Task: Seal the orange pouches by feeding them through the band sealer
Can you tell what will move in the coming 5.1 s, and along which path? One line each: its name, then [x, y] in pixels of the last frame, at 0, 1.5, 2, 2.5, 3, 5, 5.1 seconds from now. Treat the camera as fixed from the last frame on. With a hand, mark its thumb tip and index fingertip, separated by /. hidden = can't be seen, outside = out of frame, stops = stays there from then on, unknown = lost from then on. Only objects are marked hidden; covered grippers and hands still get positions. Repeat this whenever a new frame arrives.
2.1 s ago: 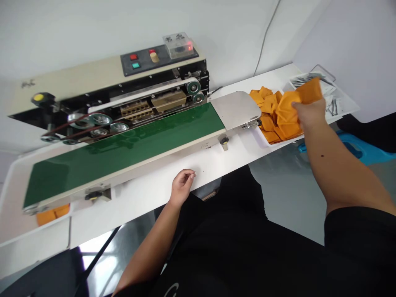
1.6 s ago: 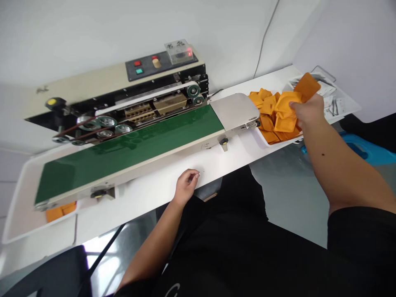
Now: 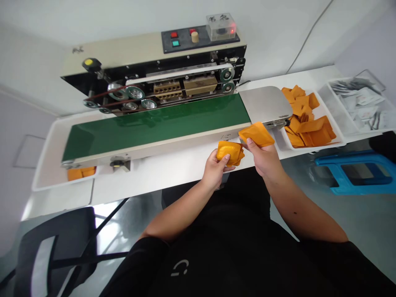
bunch of orange pouches: [230, 153] [211, 156] [209, 156] [208, 156] [211, 154] [215, 159] [214, 158]
orange pouch: [257, 135] [251, 109] [247, 82] [231, 88] [97, 112] stops
left hand: [230, 153]/[227, 150] [210, 157]/[208, 155] [208, 157]/[207, 154] [206, 156]/[205, 154] [209, 155]/[209, 153] [212, 159]/[212, 158] [211, 159]/[210, 157]
right hand: [245, 138]/[243, 135] [251, 108]/[257, 99] [251, 87]/[257, 81] [232, 87]/[238, 83] [227, 146]/[227, 139] [248, 86]/[254, 86] [249, 88]/[251, 86]

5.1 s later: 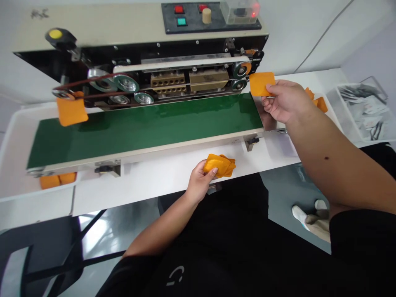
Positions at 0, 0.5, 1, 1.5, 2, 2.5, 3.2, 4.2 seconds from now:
bunch of orange pouches: [220, 166] [217, 165] [222, 161] [216, 158] [212, 158] [211, 157] [224, 153] hidden
orange pouch: [262, 83] [236, 87] [207, 93] [207, 93] [207, 93] [207, 93] [207, 93] hidden
orange pouch: hidden hidden hidden [256, 151] [266, 88] [241, 86] [58, 125] [58, 125]
left hand: [217, 167]/[215, 163] [214, 166]/[212, 163] [220, 162]/[217, 158] [216, 162]/[212, 157] [211, 161]/[207, 157] [209, 159]/[206, 154] [222, 158]/[218, 154] [216, 161]/[213, 158]
right hand: [264, 88]/[267, 87] [243, 85]/[246, 87] [228, 165]/[227, 162] [252, 153]/[252, 149] [265, 87]/[267, 94] [242, 87]/[246, 91] [231, 163]/[231, 159] [264, 93]/[267, 93]

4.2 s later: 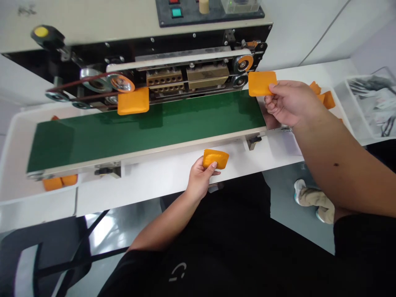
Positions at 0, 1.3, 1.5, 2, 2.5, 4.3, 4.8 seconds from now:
orange pouch: [262, 83] [187, 94] [187, 94] [187, 94] [187, 94] hidden hidden
orange pouch: [215, 158] [249, 143] [278, 102] [252, 79] [223, 85] stops
bunch of orange pouches: hidden hidden hidden hidden hidden [364, 126] [246, 177]
left hand: [217, 162]/[214, 158] [227, 164]/[226, 159] [218, 163]/[219, 162] [212, 163]/[212, 163] [211, 165]/[211, 164] [215, 172]/[214, 171] [246, 181]/[240, 164]
right hand: [266, 89]/[271, 89] [250, 149]/[252, 152] [274, 107]/[282, 114] [258, 87]/[261, 85] [279, 84]/[276, 83] [361, 127]/[381, 123] [251, 180]/[252, 167]

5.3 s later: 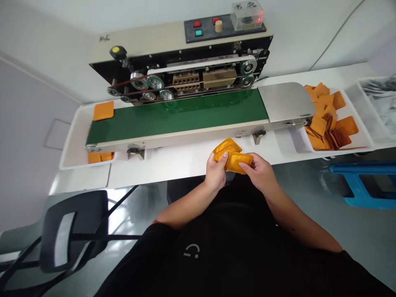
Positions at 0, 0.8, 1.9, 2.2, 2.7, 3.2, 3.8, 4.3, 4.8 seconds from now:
bunch of orange pouches: [230, 156] [218, 153] [216, 154] [217, 151] [231, 154] [236, 155] [231, 160] [229, 158] [226, 157]
orange pouch: hidden [258, 124] [240, 83] [224, 86] stops
orange pouch: hidden hidden hidden hidden hidden hidden [272, 92] [259, 73] [235, 79]
left hand: [227, 152]/[225, 149] [216, 151]/[216, 148] [214, 153]/[214, 151] [216, 149]/[216, 145] [234, 154]/[234, 147] [237, 159]/[237, 156] [231, 160]/[230, 159] [229, 157]/[227, 157] [226, 156]/[225, 156]
right hand: [239, 163]/[241, 160] [259, 128]/[261, 129] [248, 84]/[252, 88] [241, 140]/[241, 132] [239, 147]/[240, 152] [244, 145]/[243, 148] [274, 103]/[278, 99] [268, 83]/[266, 82] [248, 84]/[252, 86]

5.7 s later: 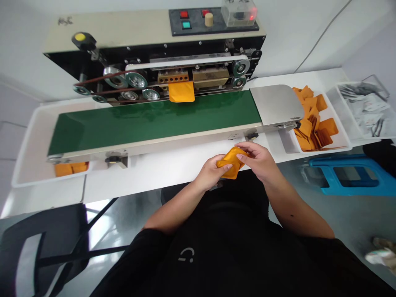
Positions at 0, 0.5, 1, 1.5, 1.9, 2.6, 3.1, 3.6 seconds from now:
orange pouch: hidden [269, 113] [256, 81] [229, 85] stops
orange pouch: hidden [217, 165] [216, 163] [215, 163] [217, 156] [229, 153] [234, 153] [257, 79]
left hand: [235, 164]/[232, 161] [222, 159]/[221, 156] [220, 157]/[219, 156] [217, 156]/[216, 155] [216, 150]/[212, 150] [229, 161]/[227, 155] [222, 156]/[223, 151] [214, 152]/[216, 152]
right hand: [235, 155]/[234, 148] [270, 114]/[273, 113] [257, 88]/[263, 84] [240, 89]/[245, 87] [229, 156]/[228, 148] [237, 152]/[237, 149] [239, 155]/[241, 156] [263, 91]/[266, 89]

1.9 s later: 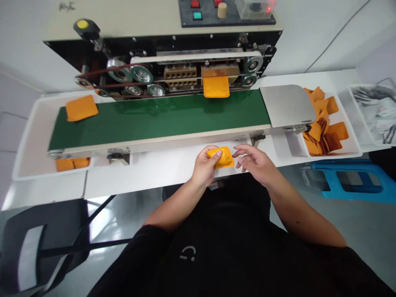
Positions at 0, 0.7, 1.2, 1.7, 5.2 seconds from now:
orange pouch: [221, 157] [234, 155] [240, 154] [275, 78] [77, 108]
left hand: [222, 151]/[217, 151] [235, 163]/[232, 156] [228, 158]/[228, 153] [220, 154]/[221, 153] [234, 168]/[231, 167]
right hand: [235, 159]/[234, 150] [243, 154]/[243, 151] [246, 157]/[247, 159] [274, 91]/[277, 89] [352, 131]/[354, 126]

